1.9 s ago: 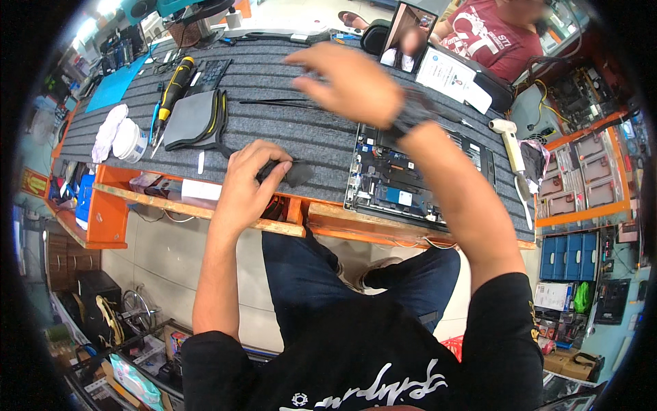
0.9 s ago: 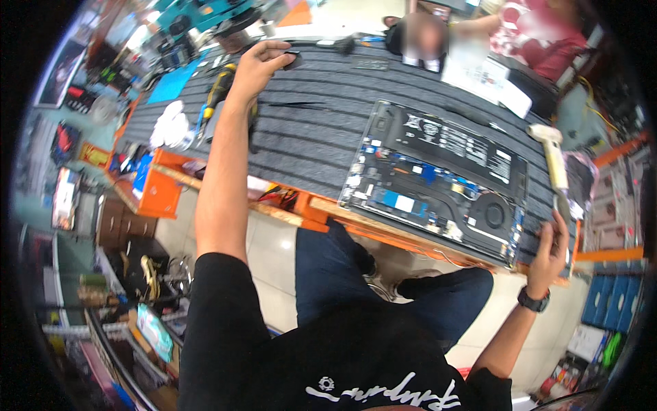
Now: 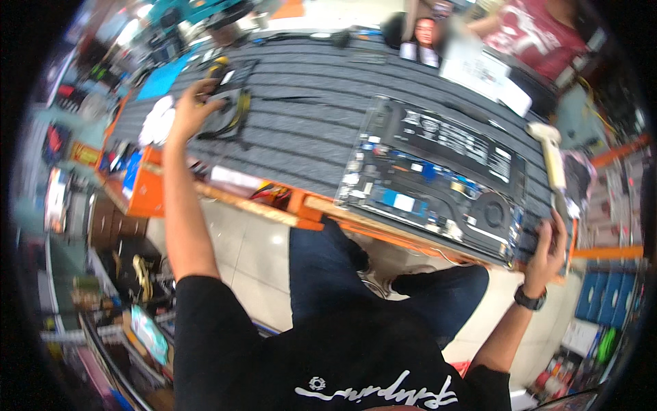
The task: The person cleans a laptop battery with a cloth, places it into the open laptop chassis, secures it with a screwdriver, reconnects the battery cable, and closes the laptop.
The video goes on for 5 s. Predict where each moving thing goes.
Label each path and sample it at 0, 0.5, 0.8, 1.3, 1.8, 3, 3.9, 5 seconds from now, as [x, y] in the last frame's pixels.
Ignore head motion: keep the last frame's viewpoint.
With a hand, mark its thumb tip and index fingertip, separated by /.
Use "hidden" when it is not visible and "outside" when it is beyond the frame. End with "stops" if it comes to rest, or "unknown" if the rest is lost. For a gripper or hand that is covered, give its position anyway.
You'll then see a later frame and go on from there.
silver Huawei laptop: [433, 177] [437, 178] [439, 180] [440, 179] [443, 182] [442, 178] [436, 175] [444, 157]
dark green-handled screwdriver: [471, 113] [471, 113] [471, 113] [471, 95] [478, 98] stops
left hand: [220, 100]/[215, 83] [364, 114]/[360, 106] [369, 110]/[361, 103] [377, 96]/[369, 95] [383, 104]/[371, 105] [362, 101]/[365, 105] [367, 76]/[372, 91] [370, 72]/[378, 79]
right hand: [547, 227]/[552, 211] [524, 174]/[523, 177] [523, 154]/[529, 150] [478, 100]/[478, 92] [532, 174]/[529, 185] [531, 168]/[522, 169] [474, 114]/[486, 124] [508, 113]/[518, 109]

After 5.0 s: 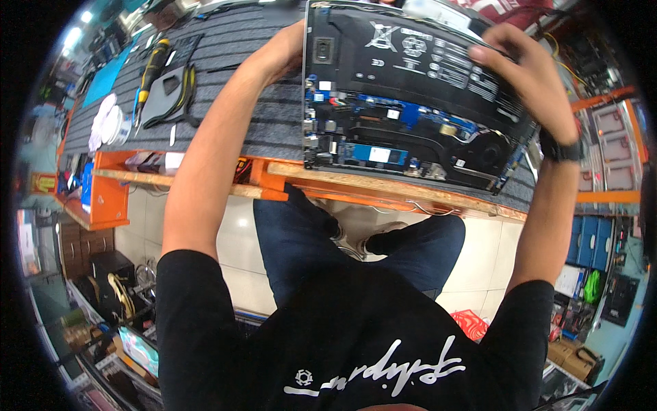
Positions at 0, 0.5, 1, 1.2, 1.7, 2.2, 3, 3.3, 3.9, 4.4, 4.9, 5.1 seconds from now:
silver Huawei laptop: [411, 103] [418, 128] [421, 127] [411, 127] [414, 146] [415, 151] [416, 153] [410, 154] [423, 154] stops
left hand: [323, 27]/[331, 34] [330, 20]/[334, 19] [310, 67]/[309, 61] [313, 71]/[307, 73] [321, 48]/[323, 68] [301, 24]/[306, 36] [328, 298]/[303, 262] [303, 296]/[282, 264] [282, 196]/[267, 157] [292, 182]/[273, 147] stops
right hand: [476, 55]/[485, 53] [525, 144]/[554, 135] [537, 154]/[552, 128] [536, 171]/[552, 149] [525, 202]/[544, 187] [478, 258]/[504, 242] [561, 214]/[561, 202] [493, 201]/[495, 188] [493, 194]/[494, 179] [492, 190]/[494, 178] [492, 189]/[491, 178] [503, 192]/[507, 162]

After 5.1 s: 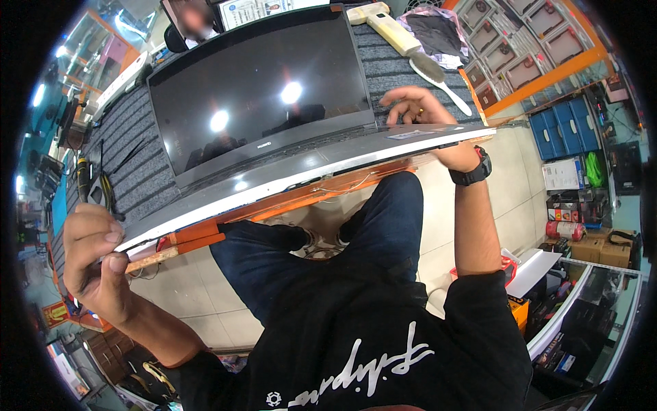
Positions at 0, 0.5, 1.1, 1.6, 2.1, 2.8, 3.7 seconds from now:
silver Huawei laptop: [272, 148] [261, 150] [251, 148] [249, 152] [201, 150] [209, 146] [197, 158]
dark green-handled screwdriver: [259, 32] [259, 32] [259, 32] [259, 32] [259, 32] [269, 33] [272, 28]
left hand: [124, 257]/[114, 241] [154, 277]/[137, 256] [116, 263]/[148, 226] [96, 246]/[138, 217] [97, 253]/[137, 227] [108, 287]/[140, 258] [114, 303]/[148, 269]
right hand: [401, 131]/[389, 97] [377, 62]/[361, 52] [376, 74]/[367, 53] [382, 73]/[369, 57] [378, 50]/[368, 60] [313, 25]/[311, 27] outside

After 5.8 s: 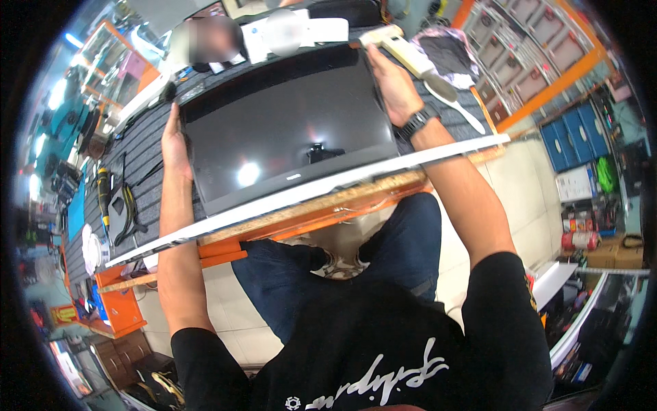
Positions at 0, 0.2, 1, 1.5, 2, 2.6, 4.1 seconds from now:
silver Huawei laptop: [296, 177] [301, 181] [305, 187] stops
right hand: [370, 43]/[353, 46] [375, 43]/[358, 46] [384, 47]/[366, 45] [382, 47]/[364, 47] [391, 43]/[362, 45] [385, 45]/[367, 41] [385, 45]/[366, 42]

